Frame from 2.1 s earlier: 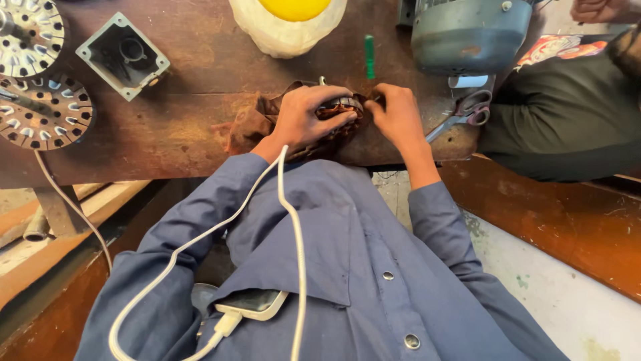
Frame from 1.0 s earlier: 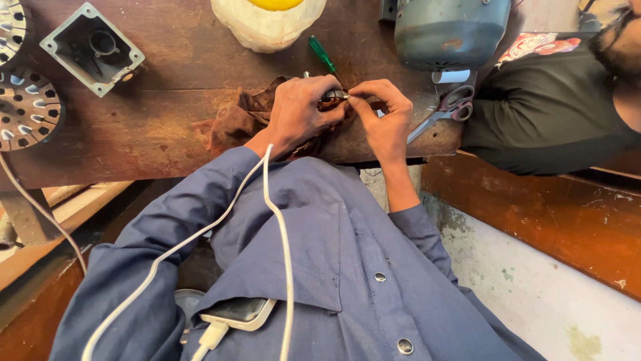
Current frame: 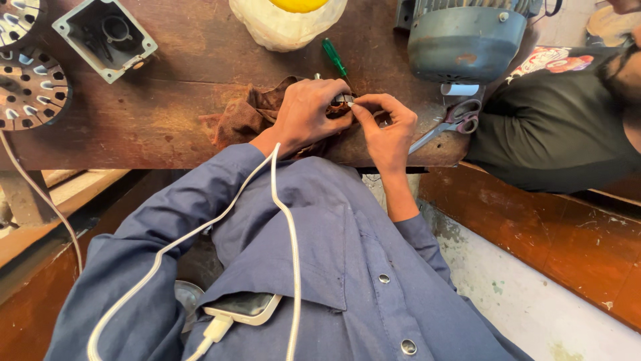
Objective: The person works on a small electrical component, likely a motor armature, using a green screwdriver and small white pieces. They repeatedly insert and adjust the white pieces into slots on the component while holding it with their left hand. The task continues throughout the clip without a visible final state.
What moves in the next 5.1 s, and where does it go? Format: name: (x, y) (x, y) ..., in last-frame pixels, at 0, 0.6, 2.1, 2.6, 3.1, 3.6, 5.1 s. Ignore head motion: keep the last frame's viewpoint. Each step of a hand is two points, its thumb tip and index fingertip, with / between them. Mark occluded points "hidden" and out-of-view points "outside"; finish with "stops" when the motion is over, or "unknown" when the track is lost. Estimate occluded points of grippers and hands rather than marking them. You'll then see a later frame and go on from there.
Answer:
small white insulation piece: (351, 103) (346, 105) (340, 106) (333, 107) (336, 106) (340, 105) (341, 111)
left hand: (352, 113)/(344, 97) (351, 118)/(343, 97) (339, 118)/(334, 87) (329, 108)/(327, 90) (335, 109)/(330, 84) (338, 108)/(333, 83) (339, 115)/(335, 84)
right hand: (354, 106)/(358, 100) (351, 108)/(354, 104) (347, 114)/(346, 108) (344, 113)/(340, 108) (350, 113)/(342, 107) (349, 113)/(345, 105) (347, 118)/(345, 113)

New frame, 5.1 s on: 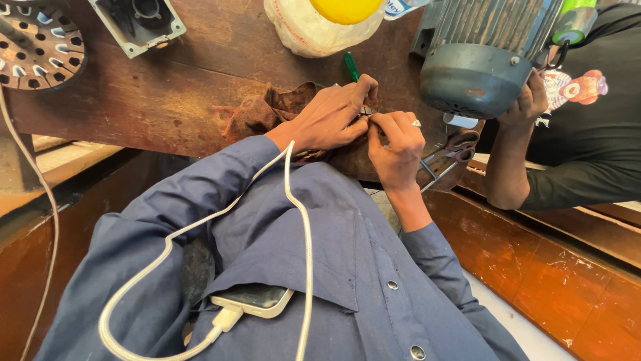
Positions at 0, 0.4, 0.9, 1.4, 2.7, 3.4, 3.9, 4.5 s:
left hand: (365, 120)/(367, 90) (366, 121)/(368, 93) (367, 121)/(368, 93) (367, 123)/(372, 99) (365, 128)/(366, 103) (365, 132)/(368, 108) (361, 131)/(364, 104) (362, 131)/(365, 101)

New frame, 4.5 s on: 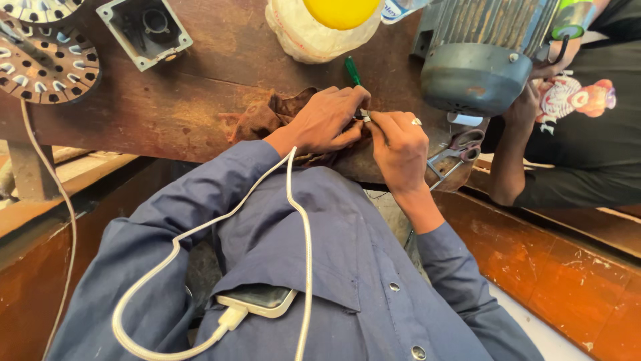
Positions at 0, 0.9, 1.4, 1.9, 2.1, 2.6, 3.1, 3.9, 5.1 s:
copper-wound motor armature: (361, 117) (356, 115) (357, 110) (358, 107) (352, 112) (336, 125) (322, 137) (335, 155) (366, 124)
grey square metal box: (144, 27) (144, 27) (144, 27) (144, 27) (144, 27) (144, 27) (158, 21) (442, 87) (570, 146)
small white insulation piece: (367, 119) (361, 118) (361, 115) (359, 109) hidden hidden hidden hidden hidden
left hand: (365, 129)/(368, 99) (358, 124)/(361, 97) (357, 122)/(361, 93) (361, 121)/(366, 93) (369, 121)/(374, 94) (354, 133)/(364, 109) (193, 56)/outside (428, 119)/(436, 75) (370, 140)/(387, 86)
right hand: (372, 125)/(373, 117) (362, 122)/(369, 105) (363, 118)/(369, 103) (362, 111)/(368, 103) (345, 149)/(325, 126) (326, 155)/(324, 150) (331, 150)/(320, 117) (342, 162)/(348, 146) (402, 137)/(410, 133)

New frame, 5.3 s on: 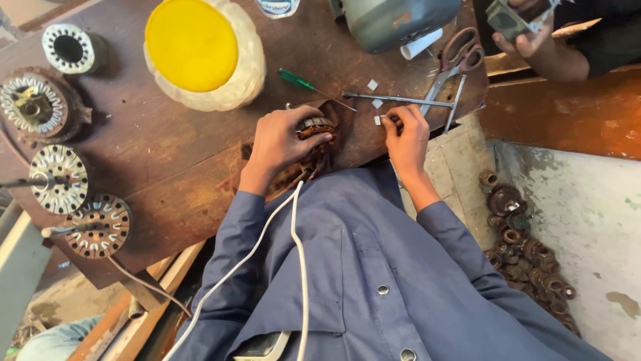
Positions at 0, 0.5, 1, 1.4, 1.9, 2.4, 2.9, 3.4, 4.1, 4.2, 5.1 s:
small white insulation piece: (379, 120) (375, 102) (328, 123) (328, 126) (325, 123) (327, 123) (320, 126) (310, 128) (310, 129) (310, 129) (318, 127)
left hand: (330, 139)/(318, 116) (329, 129)/(317, 113) (337, 133)/(326, 115) (332, 134)/(326, 113) (331, 133)/(321, 107) (320, 135)/(308, 116) (319, 137)/(309, 124) (302, 143)/(300, 131) (308, 137)/(303, 125) (306, 139)/(305, 128) (311, 146)/(314, 127)
right hand: (380, 110)/(385, 107) (374, 102)/(378, 99) (336, 121)/(335, 114) (336, 126)/(333, 120) (330, 121)/(331, 116) (330, 121)/(329, 117) (328, 126)/(326, 122) (316, 129)/(316, 127) (317, 129)/(317, 128) (319, 130)/(317, 129) (328, 128)/(325, 125)

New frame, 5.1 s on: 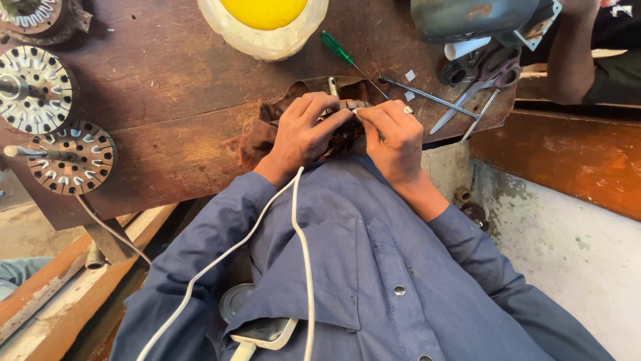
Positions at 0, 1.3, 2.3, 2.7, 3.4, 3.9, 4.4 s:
green screwdriver: (347, 57) (347, 57) (347, 57) (347, 57) (374, 38) (438, 60) (435, 82)
small white insulation piece: (355, 110) (366, 109) (367, 105) (387, 96) (402, 113) (402, 113) hidden
left hand: (338, 129)/(348, 109) (364, 115)/(362, 93) (372, 116)/(364, 93) (367, 116)/(359, 91) (364, 113)/(353, 85) (367, 116)/(357, 88) (368, 117)/(363, 90)
right hand: (362, 114)/(362, 111) (377, 112)/(373, 108) (379, 108)/(375, 103) (388, 93)/(392, 86) (354, 40)/(361, 39) (412, 66)/(410, 68) (405, 84)/(405, 86)

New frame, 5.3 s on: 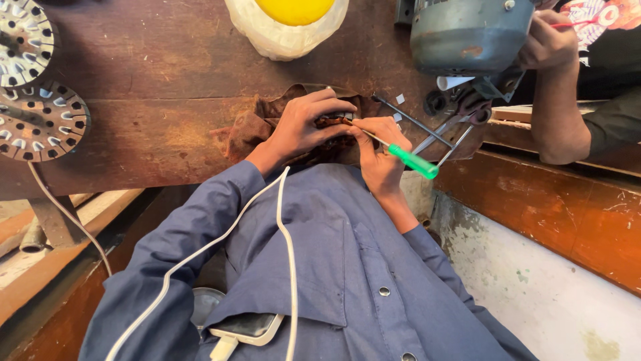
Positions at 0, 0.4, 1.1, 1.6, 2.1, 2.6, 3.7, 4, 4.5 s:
copper-wound motor armature: (335, 121) (337, 120) (343, 121) (345, 119) (343, 118) (341, 119) (343, 121) (348, 119) (350, 121)
green screwdriver: (398, 152) (358, 172) (431, 93) (404, 67) (393, 77) (410, 122) (336, 82) stops
right hand: (352, 127)/(357, 122) (343, 130)/(347, 125) (372, 108)/(366, 108) (359, 103)/(358, 101) (359, 108)/(361, 106) (355, 114)/(359, 115) (377, 109)/(386, 83) (367, 114)/(378, 97) (374, 115)/(376, 110)

